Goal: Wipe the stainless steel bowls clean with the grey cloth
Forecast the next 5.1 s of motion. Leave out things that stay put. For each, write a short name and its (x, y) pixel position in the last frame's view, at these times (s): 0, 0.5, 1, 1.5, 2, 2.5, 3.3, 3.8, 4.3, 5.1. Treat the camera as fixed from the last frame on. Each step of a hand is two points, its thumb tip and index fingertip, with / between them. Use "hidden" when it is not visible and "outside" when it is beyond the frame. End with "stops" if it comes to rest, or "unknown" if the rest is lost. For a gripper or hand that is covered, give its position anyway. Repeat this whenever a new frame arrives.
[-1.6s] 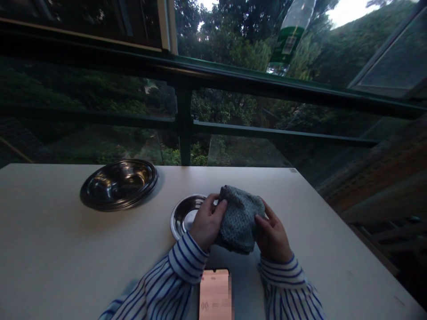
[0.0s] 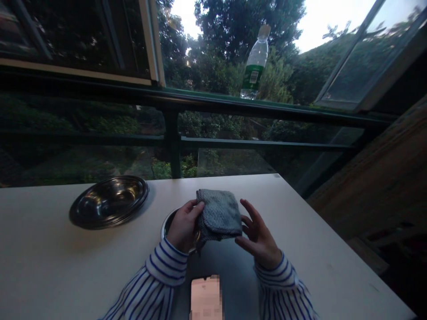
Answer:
grey cloth: (219, 213) (219, 211) (237, 217) (238, 214) (240, 211) (239, 242) (235, 225) (239, 211) (236, 240) (223, 219)
left hand: (206, 204)/(207, 201) (204, 203)/(208, 203) (214, 203)/(216, 198) (220, 212)/(224, 207) (217, 203)/(221, 200) (219, 198)/(221, 194) (233, 209)/(236, 207) (238, 202)/(242, 196) (233, 218)/(239, 206) (203, 197)/(200, 183)
right hand: (238, 236)/(245, 202) (247, 218)/(238, 207) (245, 204)/(238, 202) (249, 193)/(241, 196) (254, 195)/(245, 190) (261, 195)/(253, 190) (260, 180)/(260, 173) (238, 214)/(235, 204) (243, 206)/(236, 205) (267, 206)/(261, 190)

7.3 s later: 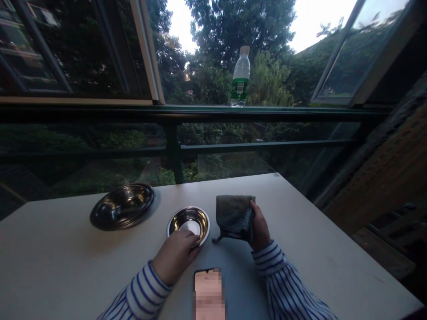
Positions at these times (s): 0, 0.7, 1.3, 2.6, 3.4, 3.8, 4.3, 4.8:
grey cloth: (235, 217) (229, 210) (207, 191) (204, 226) (205, 225) (208, 224) (209, 225) (205, 226)
small stainless steel bowl: (189, 228) (192, 221) (188, 202) (195, 201) (198, 201) (200, 202) (200, 201) (193, 199)
left hand: (197, 249)/(201, 246) (191, 208)/(194, 211) (188, 194)/(195, 194) (196, 200)/(200, 195) (200, 202)/(205, 196) (203, 204)/(208, 199) (202, 204)/(206, 199) (192, 199)/(197, 194)
right hand: (249, 200)/(235, 200) (242, 195)/(234, 196) (202, 220)/(194, 200) (205, 217)/(198, 204) (208, 214)/(201, 201) (211, 210)/(205, 198) (210, 213)/(203, 200) (205, 221)/(198, 207)

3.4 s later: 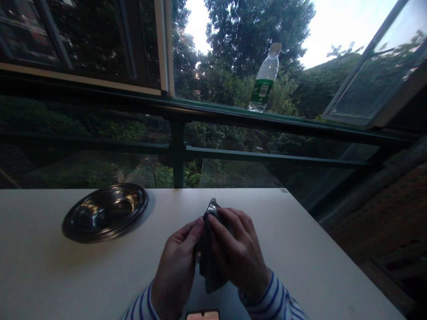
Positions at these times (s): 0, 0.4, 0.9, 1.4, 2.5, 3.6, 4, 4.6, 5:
grey cloth: (209, 253) (214, 253) (214, 255) (209, 256) (205, 259) (202, 259) (209, 258) (205, 258) (206, 263)
small stainless steel bowl: (207, 228) (210, 229) (210, 227) (203, 224) (199, 221) (199, 220) (205, 220) (198, 221) (206, 226)
left hand: (205, 221)/(212, 212) (209, 225)/(215, 216) (208, 224)/(213, 217) (197, 217)/(202, 210) (189, 216)/(195, 208) (191, 219)/(197, 212) (197, 218)/(200, 212) (191, 214)/(198, 209) (205, 224)/(207, 213)
right hand: (214, 238)/(207, 220) (219, 234)/(212, 216) (217, 238)/(209, 218) (210, 247)/(202, 228) (205, 251)/(197, 236) (210, 247)/(202, 231) (217, 241)/(211, 222) (201, 261)/(188, 248) (210, 242)/(203, 222)

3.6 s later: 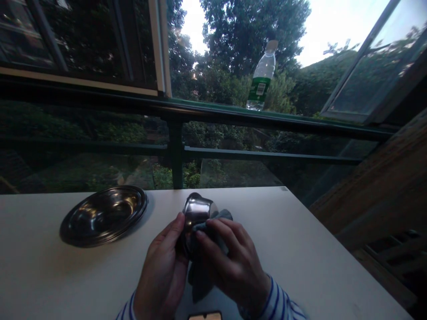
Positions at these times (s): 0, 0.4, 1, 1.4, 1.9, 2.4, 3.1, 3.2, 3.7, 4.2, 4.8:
grey cloth: (202, 260) (209, 259) (206, 260) (206, 264) (200, 253) (200, 263) (208, 260) (205, 263) (205, 257) (212, 261) (217, 263)
small stainless steel bowl: (198, 221) (205, 221) (197, 222) (205, 227) (196, 220) (202, 223) (201, 225) (199, 224) (200, 225) (208, 232) (212, 234)
left hand: (191, 220)/(196, 213) (196, 219)/(199, 212) (190, 215)/(197, 209) (204, 225)/(206, 214) (187, 214)/(194, 208) (196, 219)/(201, 213) (196, 219)/(203, 213) (195, 218)/(202, 213) (193, 216)/(202, 212) (208, 227)/(216, 224) (212, 230)/(219, 229)
right hand: (210, 248)/(202, 232) (217, 242)/(210, 223) (201, 263)/(188, 249) (210, 243)/(202, 223) (203, 262)/(190, 252) (210, 253)/(202, 230) (219, 242)/(211, 220) (215, 247)/(206, 225) (214, 256)/(203, 237) (221, 242)/(212, 221) (226, 239)/(215, 223)

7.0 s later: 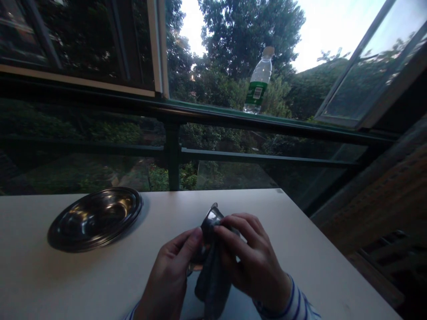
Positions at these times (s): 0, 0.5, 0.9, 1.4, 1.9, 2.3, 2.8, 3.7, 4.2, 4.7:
grey cloth: (213, 270) (218, 265) (209, 266) (203, 267) (200, 269) (206, 269) (205, 268) (196, 263) (201, 268) (205, 241)
small stainless steel bowl: (207, 234) (208, 233) (207, 232) (198, 232) (197, 231) (198, 235) (204, 234) (198, 223) (207, 226) (202, 226)
left hand: (204, 230)/(212, 226) (206, 232)/(213, 228) (202, 229)/(210, 223) (191, 222)/(199, 216) (189, 221)/(201, 216) (192, 222)/(202, 216) (200, 227)/(206, 220) (189, 220)/(196, 213) (200, 229)/(206, 221) (191, 225)/(203, 221)
right hand: (223, 250)/(213, 233) (228, 238)/(218, 224) (217, 257)/(206, 241) (215, 258)/(202, 236) (210, 263)/(197, 247) (214, 260)/(202, 237) (212, 257)/(200, 233) (200, 267)/(187, 255) (213, 254)/(203, 236) (207, 269)/(194, 256)

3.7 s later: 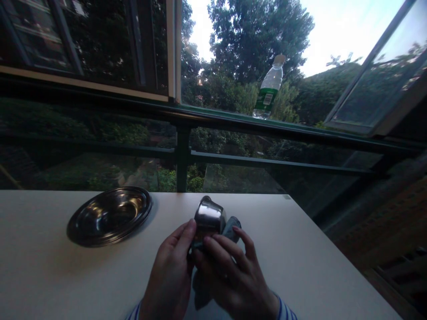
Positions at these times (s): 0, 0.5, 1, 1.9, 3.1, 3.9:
grey cloth: (206, 265) (211, 271) (214, 244) (214, 269) (232, 268) (228, 266)
small stainless steel bowl: (208, 225) (216, 228) (212, 229) (219, 227) (221, 245) (219, 243)
left hand: (200, 222)/(206, 216) (210, 231)/(216, 223) (202, 227)/(212, 224) (213, 233)/(219, 227) (223, 238)/(234, 241) (220, 237)/(230, 238)
right hand: (209, 269)/(197, 256) (222, 256)/(213, 238) (216, 272)/(204, 257) (226, 258)/(217, 239) (240, 246)/(227, 232) (237, 245)/(224, 231)

